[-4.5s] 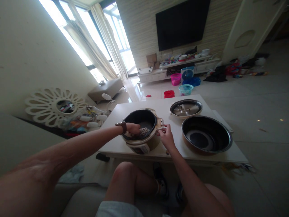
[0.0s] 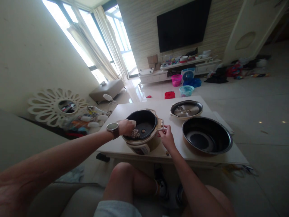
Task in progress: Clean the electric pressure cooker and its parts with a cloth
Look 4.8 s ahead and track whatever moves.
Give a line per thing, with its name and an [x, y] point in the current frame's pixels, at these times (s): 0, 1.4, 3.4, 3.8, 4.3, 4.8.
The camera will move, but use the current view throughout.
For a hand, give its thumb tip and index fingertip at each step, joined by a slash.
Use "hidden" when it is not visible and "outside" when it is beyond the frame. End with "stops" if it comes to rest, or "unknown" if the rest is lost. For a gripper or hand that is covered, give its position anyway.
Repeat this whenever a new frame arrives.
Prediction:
beige patterned cloth: hidden [138, 103] hidden [111, 142] stops
electric pressure cooker body: [142, 132] [142, 132] [137, 131] [132, 131] [137, 124] [137, 120]
right hand: [160, 131]/[163, 127] [160, 131]/[162, 128] [162, 125]/[167, 125] [160, 124]/[163, 126] [161, 115]/[164, 118] [164, 113]/[165, 116]

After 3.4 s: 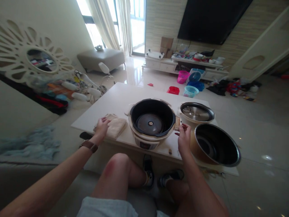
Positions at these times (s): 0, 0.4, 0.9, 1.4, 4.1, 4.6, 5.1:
electric pressure cooker body: [152, 124] [149, 124] [152, 115] [152, 111] [141, 121] stops
copper-colored inner pot with black lining: [214, 145] [214, 145] [214, 145] [214, 145] [235, 100] [171, 90] [163, 96]
right hand: [180, 125]/[181, 125] [178, 123]/[176, 125] [178, 112]/[177, 115] [180, 111]/[178, 114] [263, 122]/[276, 119] [185, 96]/[188, 94] [175, 100]/[178, 97]

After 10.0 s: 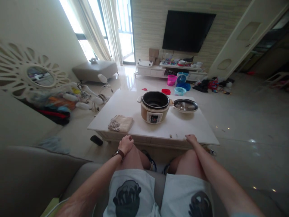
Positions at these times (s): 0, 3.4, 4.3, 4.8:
pressure cooker lid: [186, 106] [157, 86] [145, 95] [145, 97]
left hand: [132, 140]/[132, 141] [153, 111]/[156, 116] unknown
right hand: [187, 133]/[187, 135] [181, 80]/[183, 85] [152, 89]/[155, 88] [152, 90]/[155, 89]

